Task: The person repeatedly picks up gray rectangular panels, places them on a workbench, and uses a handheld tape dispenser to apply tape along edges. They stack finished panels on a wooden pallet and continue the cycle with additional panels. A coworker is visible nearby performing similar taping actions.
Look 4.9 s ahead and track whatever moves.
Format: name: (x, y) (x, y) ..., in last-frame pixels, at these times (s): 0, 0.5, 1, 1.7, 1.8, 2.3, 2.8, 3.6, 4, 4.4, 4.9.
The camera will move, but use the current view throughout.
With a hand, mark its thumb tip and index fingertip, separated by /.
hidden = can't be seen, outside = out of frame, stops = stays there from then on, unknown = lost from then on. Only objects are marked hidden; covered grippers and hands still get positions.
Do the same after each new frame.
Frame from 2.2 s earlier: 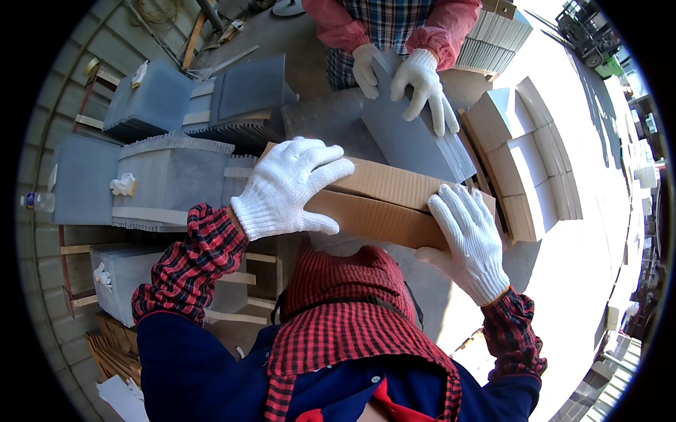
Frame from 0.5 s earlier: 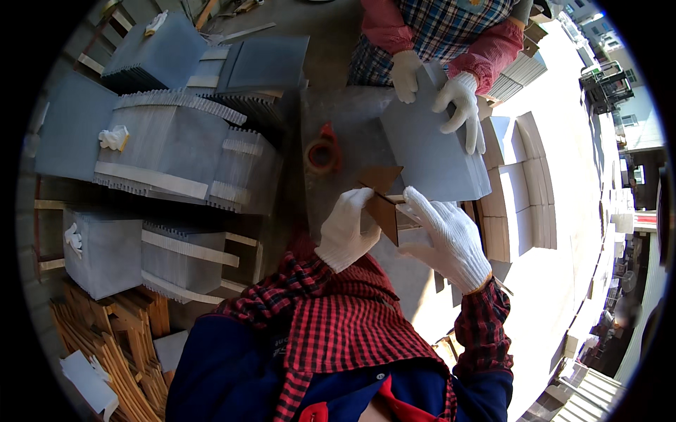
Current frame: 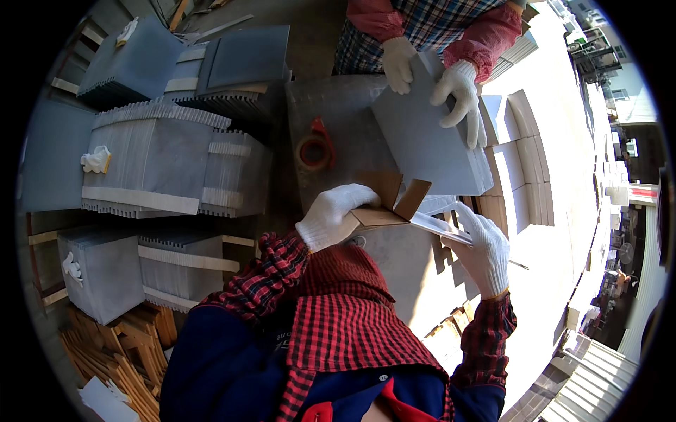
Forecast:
white cardboard box: (428, 218) (432, 224) (437, 242) (410, 256) (414, 268) (491, 305) (528, 304) (565, 271) (549, 239) (544, 210) (525, 131)
left hand: (365, 209)/(373, 196) (359, 217)/(397, 209) unknown
right hand: (446, 240)/(458, 209) (441, 245)/(448, 216) (432, 266)/(446, 215) (416, 268)/(437, 227) (423, 279)/(438, 247) (492, 355)/(504, 356) (480, 355)/(479, 333) (505, 317)/(506, 311) (489, 287)/(489, 285) (494, 271)/(496, 269) (490, 212)/(489, 212)

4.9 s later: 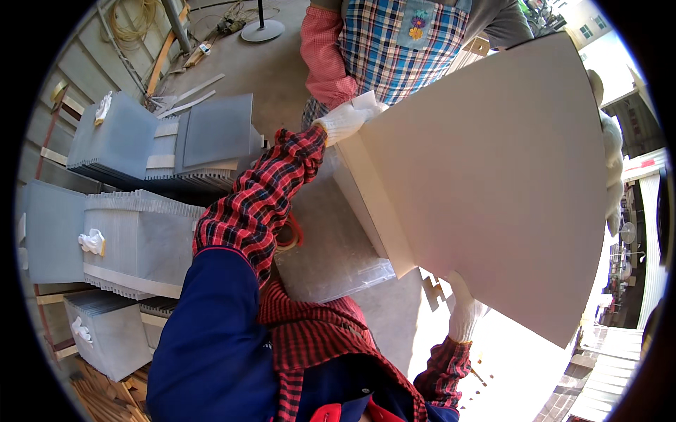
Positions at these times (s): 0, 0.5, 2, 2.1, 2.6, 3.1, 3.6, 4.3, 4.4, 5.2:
white cardboard box: (486, 185) (460, 178) (412, 223) (409, 224) (415, 219) (416, 231) (412, 236) (392, 207) (381, 207) (362, 175)
left hand: (377, 112)/(385, 113) (471, 28)/outside (404, 175)/(398, 179) (407, 176)/(401, 180) (398, 205)/(415, 191) (396, 218)/(416, 197) (395, 226)/(407, 214) (426, 253)/(449, 236) (431, 247)/(448, 235) (352, 282)/(358, 276)
right hand: (454, 274)/(454, 273) (446, 260)/(447, 252) (470, 264)/(473, 243) (446, 243)/(453, 230) (434, 234)/(439, 223) (452, 253)/(454, 228) (423, 264)/(441, 236) (426, 258)/(434, 241) (419, 258)/(433, 241) (289, 242)/(305, 231)

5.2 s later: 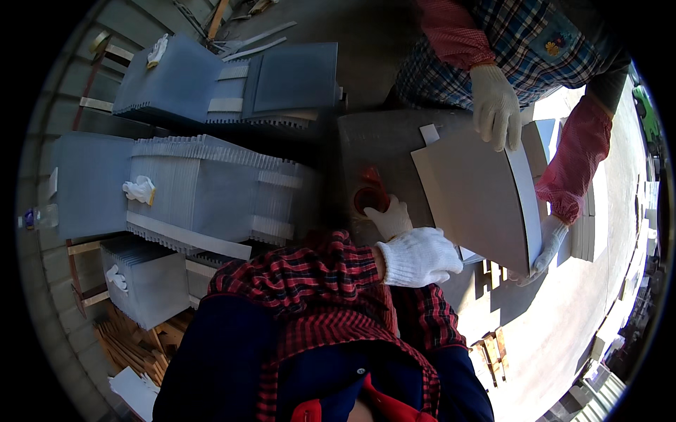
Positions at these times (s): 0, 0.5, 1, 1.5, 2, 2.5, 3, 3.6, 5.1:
white cardboard box: (481, 195) (481, 195) (481, 195) (481, 195) (481, 195) (481, 195) (481, 195) (481, 195) (504, 215)
red tape dispenser: (370, 193) (416, 235) (487, 285) (528, 301) (558, 238) (546, 228) (538, 232) (550, 299) (410, 282)
left hand: (445, 274)/(451, 269) (369, 188)/(371, 229) (470, 222)/(472, 243) (496, 184)/(483, 218) (487, 87)/(477, 94) (471, 123)/(473, 121) (478, 140)/(500, 121) (493, 173)/(544, 171) (522, 262)/(526, 265)
right hand: (372, 209)/(390, 200) (432, 243)/(435, 219) (484, 294)/(504, 273) (502, 328)/(537, 310) (545, 276)/(561, 247) (529, 275)/(547, 245) (531, 274)/(547, 244) (525, 304)/(543, 288) (411, 259)/(413, 246)

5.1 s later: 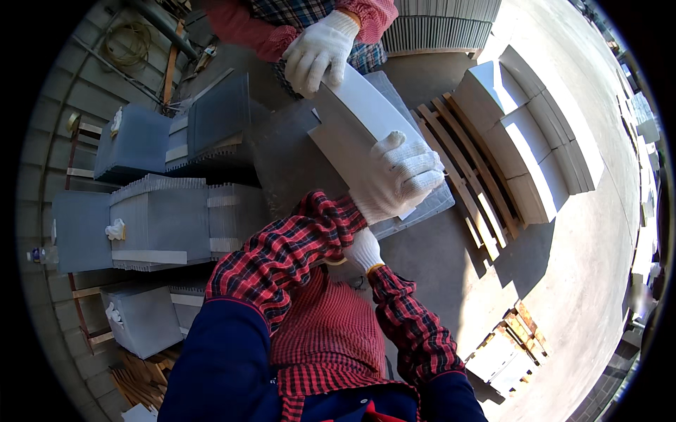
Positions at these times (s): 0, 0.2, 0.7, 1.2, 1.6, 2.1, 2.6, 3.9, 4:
white cardboard box: (361, 132) (362, 123) (359, 128) (357, 129) (377, 127) (395, 129) (328, 163) (388, 120) (388, 118)
red tape dispenser: (336, 257) (330, 247) (314, 220) stops
left hand: (432, 178)/(435, 178) (427, 186)/(431, 184) (430, 183)/(422, 173) (383, 198)/(413, 200) (388, 197)/(404, 180) (376, 202)/(379, 194) (420, 223)/(407, 233) (441, 170)/(418, 140) (439, 169)/(417, 141)
right hand: (338, 237)/(340, 223) (326, 228)/(334, 223) (442, 130)/(457, 109) (384, 157)/(408, 97) (418, 144)/(435, 90) (461, 121)/(445, 110) (409, 202)/(403, 204) (440, 166)/(425, 171) (440, 164)/(424, 168)

